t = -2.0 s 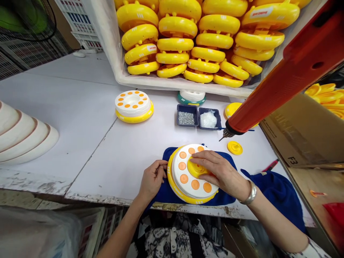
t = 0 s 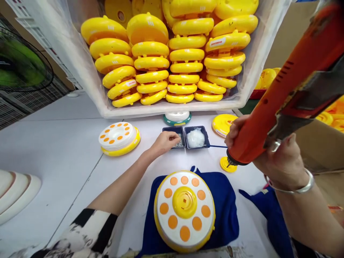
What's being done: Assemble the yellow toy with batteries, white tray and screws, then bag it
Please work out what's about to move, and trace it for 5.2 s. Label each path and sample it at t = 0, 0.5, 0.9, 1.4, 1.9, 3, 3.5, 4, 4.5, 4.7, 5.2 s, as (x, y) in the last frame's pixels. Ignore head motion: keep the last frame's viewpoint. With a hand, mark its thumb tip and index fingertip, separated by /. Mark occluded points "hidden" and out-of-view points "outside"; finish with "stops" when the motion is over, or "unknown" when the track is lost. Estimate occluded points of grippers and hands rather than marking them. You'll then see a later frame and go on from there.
red electric screwdriver: (288, 93) (317, 145) hidden hidden (303, 182) (243, 164) (231, 169) (233, 166) (233, 167) (233, 165) (256, 150)
small metal screw: hidden hidden (201, 218) (200, 227) (200, 222) (170, 196) (160, 196) hidden hidden hidden hidden
left hand: (180, 140)/(180, 144) (180, 219)/(183, 225) (201, 225)/(197, 229) (204, 230)/(199, 232) (204, 227)/(201, 224) (191, 216)/(187, 196) (191, 213)/(187, 192) (189, 213)/(186, 193) (190, 216)/(187, 193) (189, 215)/(187, 192) (168, 210)/(165, 187)

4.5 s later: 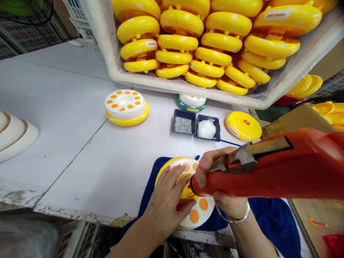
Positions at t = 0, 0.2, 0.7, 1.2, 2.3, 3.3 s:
red electric screwdriver: (271, 168) (272, 166) (306, 156) outside stops
left hand: (192, 199)/(193, 179) (191, 198)/(194, 178) (173, 190)/(174, 168) (136, 184)/(138, 172) (137, 183)/(137, 172) (159, 182)/(163, 173)
right hand: (209, 196)/(222, 154) (206, 201)/(221, 155) (295, 207)/(310, 132) (246, 177)/(243, 171) (224, 185)/(221, 182) (214, 184)/(209, 173)

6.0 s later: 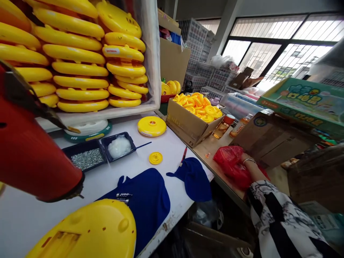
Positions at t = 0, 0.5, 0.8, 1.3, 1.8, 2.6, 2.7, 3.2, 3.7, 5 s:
red electric screwdriver: (30, 147) (30, 147) (30, 147) (30, 147) (30, 147) (30, 147) (30, 147) (30, 147) (30, 147) (141, 105)
yellow battery cover: hidden (245, 160) (250, 153) (121, 227) (83, 256) (88, 257) (89, 257) (89, 257) (91, 257) (93, 246)

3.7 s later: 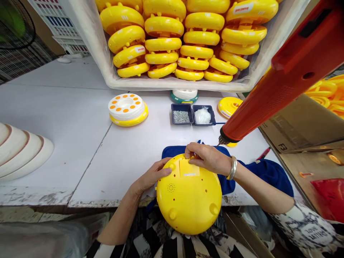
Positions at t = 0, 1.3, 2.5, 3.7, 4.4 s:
round yellow toy with white orange-dotted tray: (189, 194) (191, 187) (191, 187) (191, 187) (193, 190)
red electric screwdriver: (285, 75) (260, 58) (321, 80) (334, 93) (315, 89)
yellow battery cover: (189, 168) (192, 163) (192, 163) hidden (196, 165)
small metal screw: hidden hidden (176, 126) (206, 172) (217, 174)
left hand: (172, 171)/(178, 161) (165, 133)/(166, 130) (177, 127)/(178, 130) (210, 174)/(202, 174) (193, 174)/(196, 168)
right hand: (191, 161)/(189, 158) (274, 66)/(224, 82) (342, 113)/(286, 94) (292, 165)/(256, 126) (261, 146)/(258, 120)

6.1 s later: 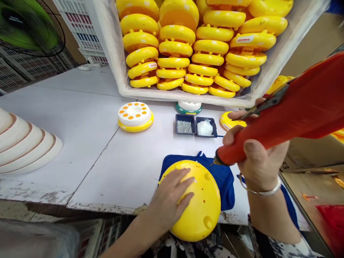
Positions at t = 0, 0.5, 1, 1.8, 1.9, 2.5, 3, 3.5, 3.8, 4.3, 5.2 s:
round yellow toy with white orange-dotted tray: (190, 200) (189, 198) (172, 199) (143, 186) (144, 187) (161, 186) (148, 175) (149, 177) (154, 179) (162, 183) (146, 177)
red electric screwdriver: (285, 115) (251, 72) stops
round yellow center cap: hidden hidden (171, 174) (142, 162) (143, 164) (164, 160) (158, 156) (159, 158) (167, 160) (170, 161) (153, 156)
left hand: (188, 189)/(193, 178) (172, 183)/(176, 180) (160, 236)/(185, 235) (118, 177)/(130, 168) (120, 178)/(132, 168) (131, 170)/(144, 166) (127, 187)/(117, 173) (126, 187)/(118, 171) (129, 185)/(121, 167) unknown
right hand: (242, 139)/(258, 105) (223, 198)/(214, 190) (203, 171)/(185, 165) (172, 164)/(162, 150) (172, 168)/(162, 148) (190, 186)/(173, 156) (168, 189)/(170, 155) (173, 180)/(169, 153) (175, 168)/(171, 149) (186, 171)/(174, 150) (158, 186)/(162, 151)

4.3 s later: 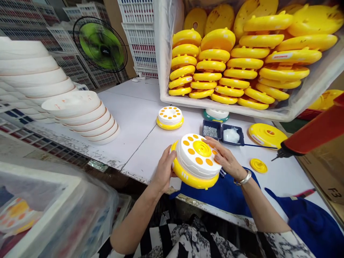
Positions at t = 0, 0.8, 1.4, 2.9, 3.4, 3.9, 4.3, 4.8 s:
round yellow toy with white orange-dotted tray: (197, 161) (185, 155) (184, 152) (185, 154) (192, 159) (192, 162) (185, 150) (182, 145)
round yellow center cap: (202, 148) (190, 142) (192, 143) (190, 142) (194, 143) (195, 147) (192, 140) (190, 136)
right hand: (216, 157)/(206, 142) (193, 163)/(197, 140) (187, 166)/(193, 145) (203, 157)/(202, 141) (218, 159)/(205, 137) (218, 164)/(204, 145) (200, 160)/(201, 143) (193, 156)/(198, 142)

